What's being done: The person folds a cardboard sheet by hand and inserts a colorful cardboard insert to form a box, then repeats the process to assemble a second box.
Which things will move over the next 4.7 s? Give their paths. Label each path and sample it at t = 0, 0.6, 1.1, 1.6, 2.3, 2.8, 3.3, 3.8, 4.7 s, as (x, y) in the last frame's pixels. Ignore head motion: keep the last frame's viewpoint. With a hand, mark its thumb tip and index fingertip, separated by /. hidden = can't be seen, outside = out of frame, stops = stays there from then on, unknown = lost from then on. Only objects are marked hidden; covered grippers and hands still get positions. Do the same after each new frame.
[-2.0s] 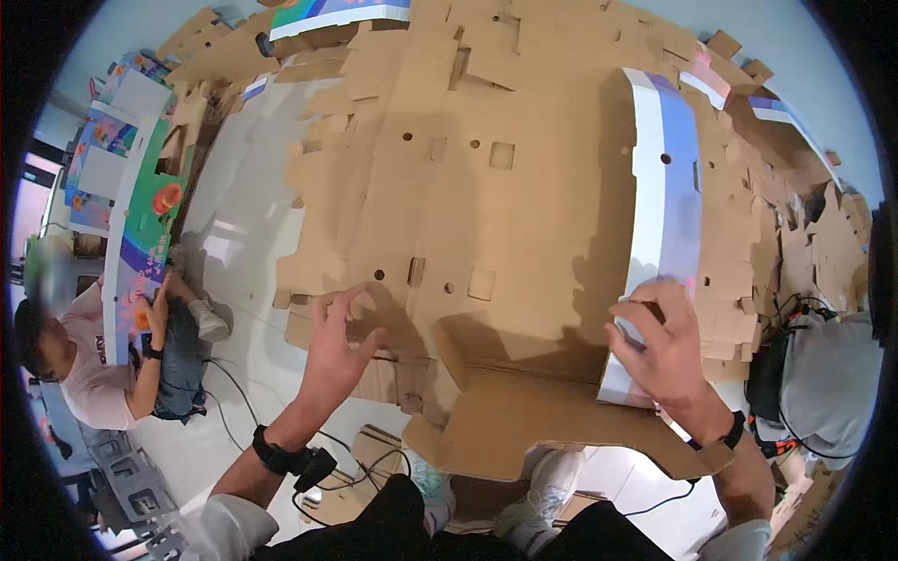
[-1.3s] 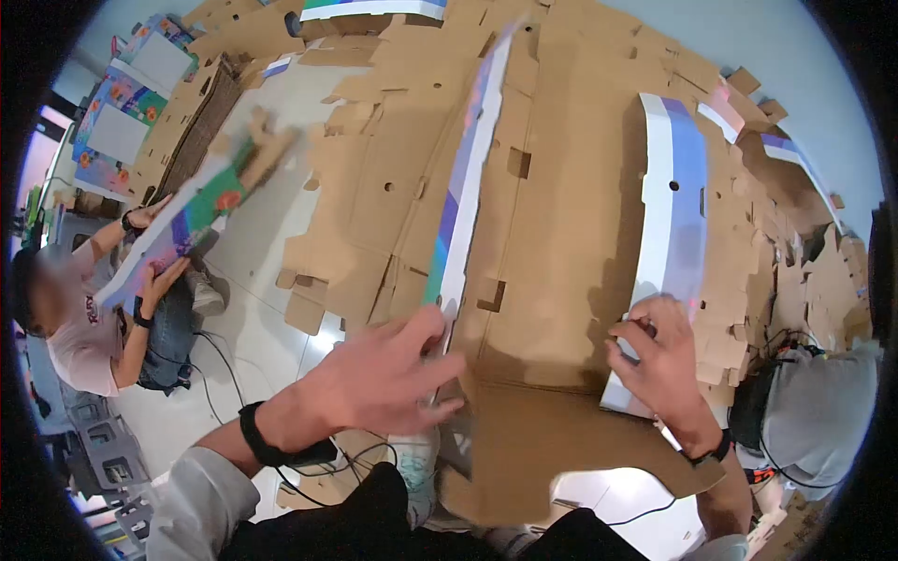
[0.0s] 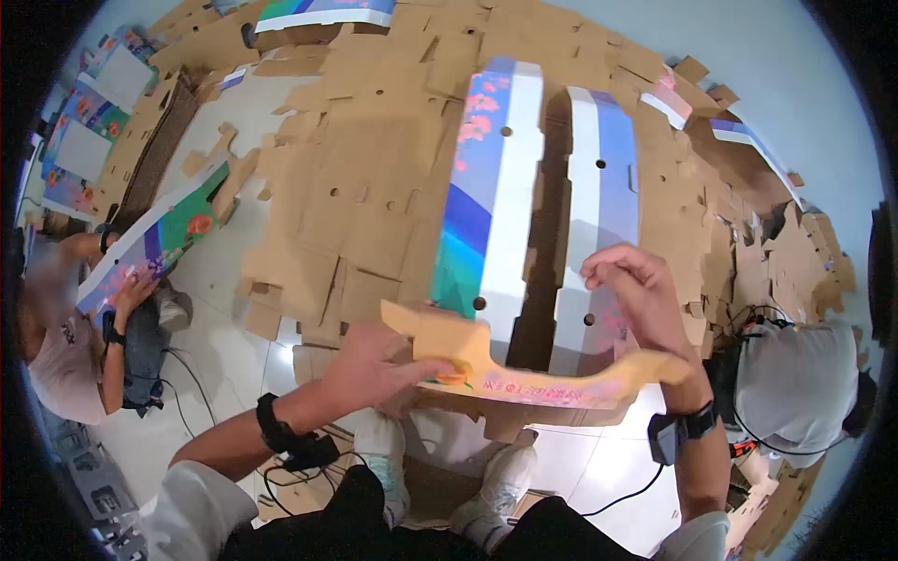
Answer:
colorful printed cardboard box: (540, 245) (549, 237) (545, 231) (545, 287) (533, 347) (521, 372) (522, 361) (522, 358) (509, 398)
left hand: (440, 385)/(449, 323) (445, 327)/(425, 283) (452, 287)/(433, 252) (427, 364)/(418, 338) (539, 292)/(540, 213) (527, 312)/(497, 303) (412, 204)/(414, 200) (481, 251)/(477, 214) (446, 342)/(425, 294)
right hand: (598, 267)/(586, 271) (634, 326)/(637, 309) (624, 302)/(636, 281) (600, 403)/(616, 361) (580, 310)/(609, 269) (571, 352)/(600, 327) (632, 314)/(647, 293) (609, 284)/(613, 267) (616, 385)/(617, 401)

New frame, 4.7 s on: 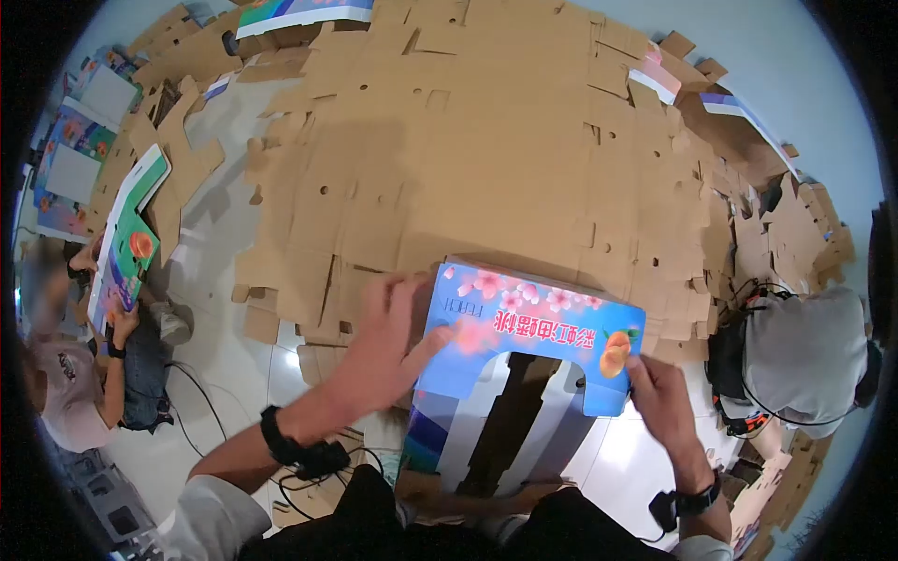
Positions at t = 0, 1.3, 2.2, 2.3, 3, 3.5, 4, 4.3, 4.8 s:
colorful printed cardboard box: (516, 386) (512, 385) (507, 204) (509, 194) (502, 198) (497, 212) (562, 209) (625, 211) (727, 237)
left hand: (447, 332)/(423, 285) (455, 353)/(446, 304) (490, 194)/(481, 182) (486, 194)/(477, 175) (508, 213)/(491, 167) (475, 249)/(480, 208) (429, 195)/(436, 179) (384, 267)/(390, 256) (397, 285)/(408, 264)
right hand: (624, 365)/(627, 382) (609, 368)/(626, 350) (542, 181)/(550, 160) (538, 202)/(541, 173) (526, 162)/(550, 95) (535, 217)/(556, 136) (599, 190)/(612, 125) (579, 197)/(624, 126) (708, 244)/(743, 168)

